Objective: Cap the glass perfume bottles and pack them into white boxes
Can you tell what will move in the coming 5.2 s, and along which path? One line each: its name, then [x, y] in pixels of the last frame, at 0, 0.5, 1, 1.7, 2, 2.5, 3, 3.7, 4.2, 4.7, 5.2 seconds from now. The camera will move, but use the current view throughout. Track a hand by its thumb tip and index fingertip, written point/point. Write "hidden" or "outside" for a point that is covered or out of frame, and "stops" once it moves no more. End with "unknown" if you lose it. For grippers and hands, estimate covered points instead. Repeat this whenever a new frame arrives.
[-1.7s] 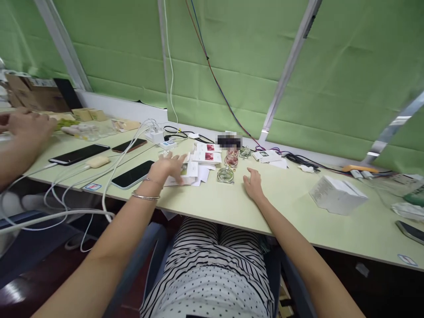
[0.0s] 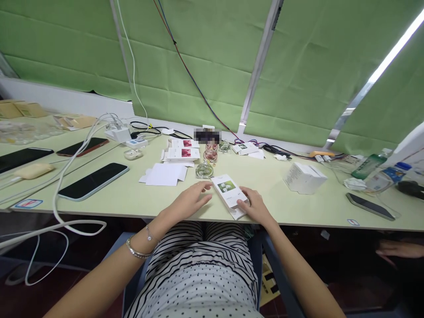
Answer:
white carton with green flower picture: [230, 194] [222, 199] [223, 198] [221, 200] [220, 200] [219, 200] [256, 177] stops
plain white cardboard liner: [164, 174] [164, 174] [164, 174] [164, 174] [164, 174] [164, 174] [164, 174] [164, 174] [164, 174] [164, 176] [189, 198]
left hand: [213, 196]/[214, 185] [213, 212]/[214, 186] [212, 211]/[212, 187] [212, 212]/[211, 188] [212, 212]/[212, 187] [218, 212]/[214, 188] [202, 191]/[204, 186] [201, 209]/[204, 201] [202, 210]/[205, 202] [172, 191]/[165, 187] [193, 229]/[192, 225]
right hand: [242, 197]/[242, 186] [241, 201]/[237, 188] [244, 210]/[242, 186] [241, 213]/[238, 199] [240, 212]/[239, 198] [218, 218]/[223, 194] [254, 190]/[257, 188] [256, 190]/[260, 188] [255, 190]/[261, 187] [252, 190]/[268, 179] [239, 207]/[244, 188]

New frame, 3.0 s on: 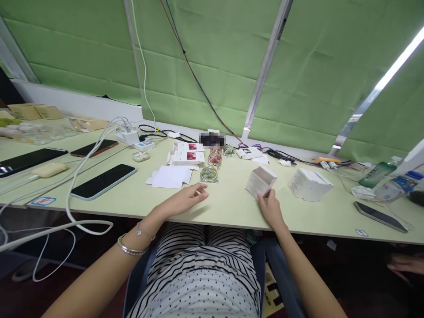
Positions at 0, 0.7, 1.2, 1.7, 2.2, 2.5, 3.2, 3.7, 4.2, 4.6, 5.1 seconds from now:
plain white cardboard liner: [169, 177] [169, 177] [169, 177] [171, 178] [195, 201] [218, 204] [221, 209] [222, 210] [224, 196] [215, 197] [241, 173]
left hand: [208, 194]/[209, 189] [206, 212]/[209, 204] [207, 213]/[210, 205] [177, 193]/[171, 189] [198, 232]/[197, 228] [218, 227]/[221, 198] [210, 228]/[217, 195] [214, 228]/[219, 190] [221, 219]/[216, 181] [226, 220]/[226, 206] [258, 195]/[254, 181]
right hand: [259, 195]/[262, 192] [260, 195]/[265, 193] [259, 195]/[265, 192] [257, 195]/[272, 184] [243, 211]/[248, 193] [230, 219]/[229, 196] [231, 224]/[230, 194] [233, 225]/[231, 197] [233, 216]/[237, 191] [236, 210]/[251, 188] [255, 198]/[256, 190]

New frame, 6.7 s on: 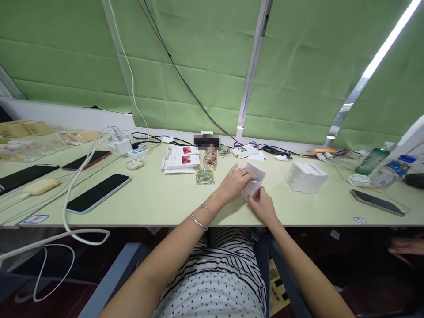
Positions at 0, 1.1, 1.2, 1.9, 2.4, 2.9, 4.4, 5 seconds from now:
pale green glass perfume bottle: [205, 177] [203, 186] [206, 191] [212, 195] [213, 197] stops
left hand: [247, 182]/[255, 180] [200, 191]/[200, 186] [201, 196]/[204, 188] [207, 201]/[207, 195] [208, 204]/[209, 196] [208, 204]/[209, 199] stops
right hand: [249, 196]/[253, 193] [230, 191]/[226, 184] [218, 187]/[215, 182] [216, 188]/[209, 181] [212, 182]/[208, 181] [218, 188]/[215, 183] [218, 189]/[216, 189] [218, 189]/[216, 190]

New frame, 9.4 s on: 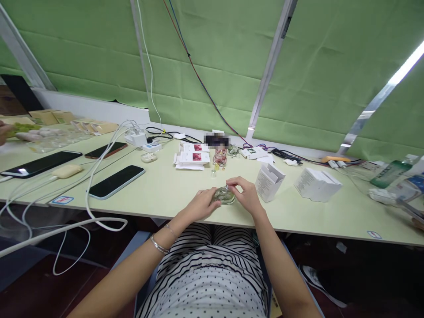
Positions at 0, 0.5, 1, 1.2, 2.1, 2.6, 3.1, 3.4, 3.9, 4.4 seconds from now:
white carton with green flower picture: [270, 183] [270, 183] [270, 183] [270, 183] [269, 182] [240, 187] [229, 189] [230, 191] stops
plain white cardboard liner: [272, 173] [272, 173] [272, 173] [272, 173] [271, 172] [241, 187] [228, 193] [229, 193] [228, 193] [230, 188]
pale green glass perfume bottle: [225, 195] [225, 196] [225, 195] [225, 194] [224, 195] [220, 187] [228, 193] [225, 192] [227, 192] [230, 188]
silver perfume cap: hidden hidden [222, 173] [231, 171] [227, 185] [209, 168] [219, 195] [212, 190] [230, 186] [232, 183]
left hand: [221, 202]/[220, 196] [220, 202]/[220, 195] [220, 202]/[220, 195] [221, 202]/[219, 197] [222, 200]/[223, 191] [214, 192]/[220, 181] [220, 199]/[223, 187] [223, 201]/[222, 189] [224, 198]/[225, 178] [223, 197]/[225, 182]
right hand: [231, 187]/[226, 185] [234, 179]/[230, 175] [222, 171]/[220, 168] [232, 173]/[230, 169] [264, 178]/[286, 165] [242, 195]/[236, 179] [235, 200]/[229, 185] [233, 201]/[228, 185] [232, 201]/[228, 188] [235, 199]/[232, 187]

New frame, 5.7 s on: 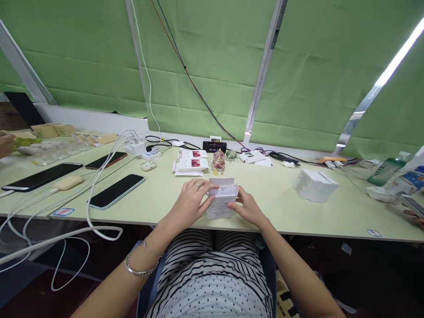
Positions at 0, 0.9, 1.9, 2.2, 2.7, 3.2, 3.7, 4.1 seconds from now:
white carton with green flower picture: [222, 201] [222, 202] [225, 199] [280, 183] [298, 182] stops
left hand: [212, 196]/[217, 188] [214, 192]/[215, 191] [213, 201]/[216, 189] [210, 204]/[211, 198] [210, 205]/[212, 198] [210, 205]/[211, 201] stops
right hand: [227, 204]/[227, 190] [235, 193]/[231, 185] [237, 198]/[233, 194] [281, 182]/[281, 178] [298, 183]/[302, 175] [229, 175]/[224, 169] [195, 176]/[193, 157] [197, 176]/[193, 157]

